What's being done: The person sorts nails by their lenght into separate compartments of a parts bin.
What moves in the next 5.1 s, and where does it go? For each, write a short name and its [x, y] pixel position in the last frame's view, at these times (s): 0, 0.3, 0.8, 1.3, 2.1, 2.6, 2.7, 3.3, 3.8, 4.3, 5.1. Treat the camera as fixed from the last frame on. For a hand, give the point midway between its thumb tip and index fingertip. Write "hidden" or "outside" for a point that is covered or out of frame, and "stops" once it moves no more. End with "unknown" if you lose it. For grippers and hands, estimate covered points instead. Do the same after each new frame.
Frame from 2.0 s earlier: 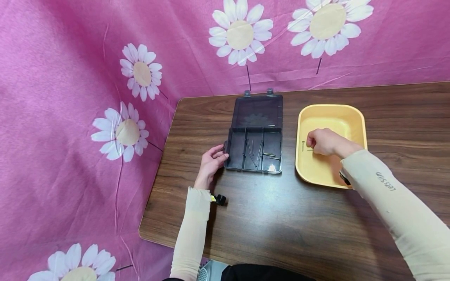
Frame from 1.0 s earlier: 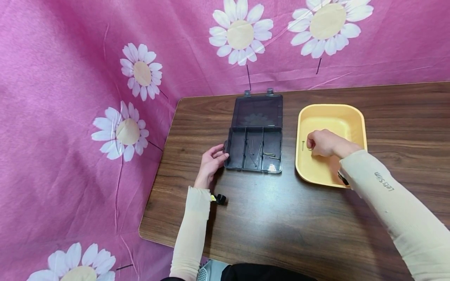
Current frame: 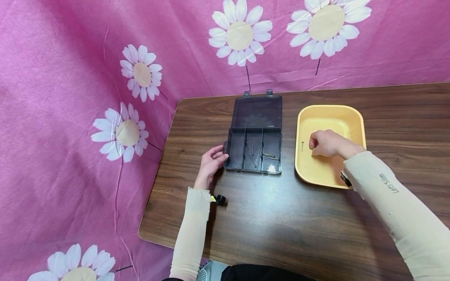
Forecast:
short brass-colored nail: [312, 151] [313, 149] [314, 148] [314, 145] [307, 131] [298, 127] [296, 128] [286, 132] [281, 135] [276, 136] [268, 152]
right hand: [321, 151] [322, 150] [322, 149] [324, 143] [315, 131] [304, 126] [302, 127] [291, 132] [287, 134] [284, 137] [281, 134]

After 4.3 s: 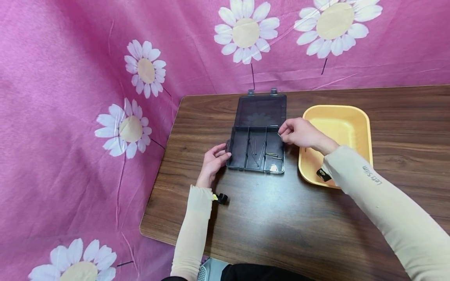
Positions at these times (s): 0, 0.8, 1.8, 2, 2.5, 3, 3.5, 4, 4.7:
short brass-colored nail: [280, 136] [271, 152] stops
right hand: [289, 136] [286, 134] [306, 115] [314, 114] [320, 125] [314, 142] [313, 145] [315, 147] [318, 148]

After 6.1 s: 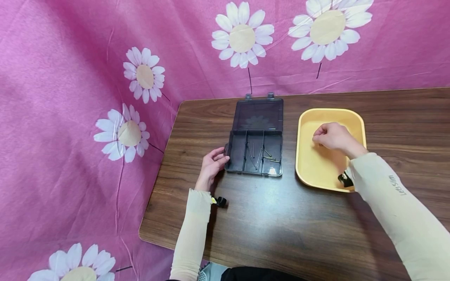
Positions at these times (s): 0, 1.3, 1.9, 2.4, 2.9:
short brass-colored nail: [314, 142] [317, 128] [310, 125] [295, 129] hidden
right hand: [322, 138] [324, 125] [315, 122] [299, 127] unknown

